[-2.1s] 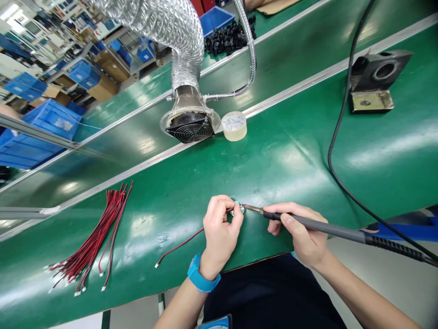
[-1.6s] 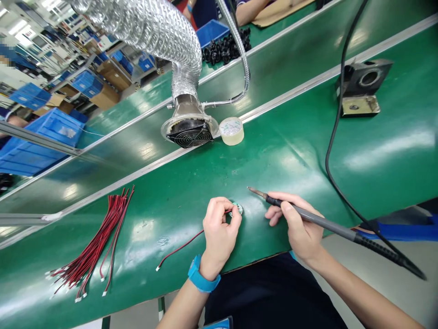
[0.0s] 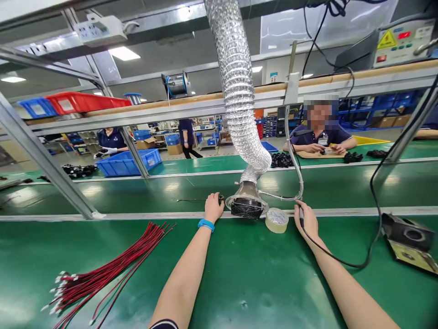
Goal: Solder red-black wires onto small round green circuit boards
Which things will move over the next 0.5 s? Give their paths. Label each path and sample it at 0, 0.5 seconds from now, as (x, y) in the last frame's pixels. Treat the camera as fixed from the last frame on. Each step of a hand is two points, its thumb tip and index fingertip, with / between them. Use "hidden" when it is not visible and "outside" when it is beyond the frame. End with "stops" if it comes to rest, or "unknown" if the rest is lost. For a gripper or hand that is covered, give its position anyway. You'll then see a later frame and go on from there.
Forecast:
left hand: (222, 201)/(219, 194) (220, 200)/(219, 206)

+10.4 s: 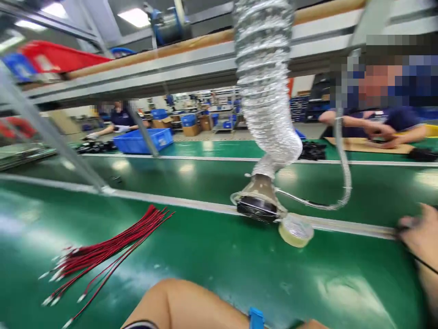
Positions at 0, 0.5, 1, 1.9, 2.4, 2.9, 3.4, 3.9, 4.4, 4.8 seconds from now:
small round green circuit board: hidden hidden hidden (292, 325) outside outside outside stops
red-black wire with white plug: hidden hidden hidden (162, 311) outside outside (188, 326) (192, 322) (193, 316) (197, 313)

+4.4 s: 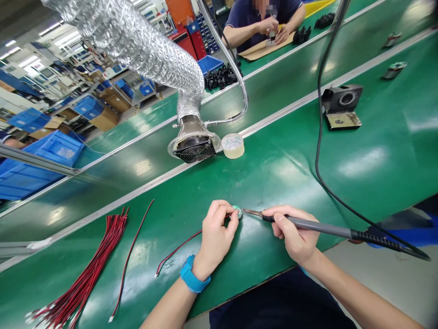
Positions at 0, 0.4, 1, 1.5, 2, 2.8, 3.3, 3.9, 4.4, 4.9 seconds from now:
grey soldering iron: (318, 227) (314, 226) (313, 223) (313, 223) (316, 226) (272, 152) (260, 133) (257, 132) stops
small round green circuit board: (237, 212) (237, 211) (238, 211) (238, 211) (238, 210) (226, 225) (158, 183) (154, 161) (150, 164) (105, 192)
red-black wire with white plug: (179, 247) (179, 243) (180, 236) (181, 235) (181, 234) (172, 248) (134, 230) (130, 182) (124, 180) (79, 207)
left hand: (235, 212)/(236, 217) (235, 211)/(236, 217) (235, 211)/(236, 218) (236, 211)/(236, 218) (236, 210)/(235, 217) (248, 220)/(234, 206) (173, 177)/(170, 175) (171, 164)/(170, 155) (170, 164)/(170, 165) (174, 163)/(175, 168)

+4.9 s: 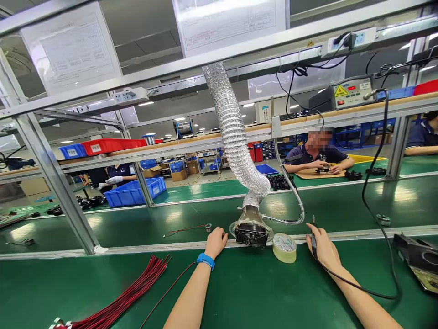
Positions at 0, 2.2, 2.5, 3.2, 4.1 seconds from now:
grey soldering iron: (314, 243) (358, 313) (343, 323) outside outside
small round green circuit board: (383, 220) (328, 291) (315, 295) (266, 309) (275, 304)
red-black wire with white plug: (166, 292) (148, 321) (165, 309) outside outside
left hand: (225, 234)/(224, 238) (192, 265)/(192, 265) (209, 267)/(210, 270) (268, 323)/outside outside
right hand: (309, 235)/(308, 224) (338, 298)/(331, 272) unknown

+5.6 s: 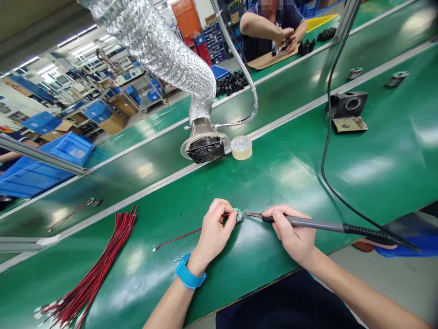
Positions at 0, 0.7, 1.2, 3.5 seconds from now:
grey soldering iron: (316, 224) (310, 218) (309, 218) hidden
small round green circuit board: (238, 216) (238, 215) (238, 215) (187, 181)
red-black wire with white plug: (183, 236) (185, 231) (185, 230) (154, 221)
left hand: (236, 211)/(235, 219) (237, 211)/(235, 218) (237, 211)/(236, 217) (194, 181)/(187, 183)

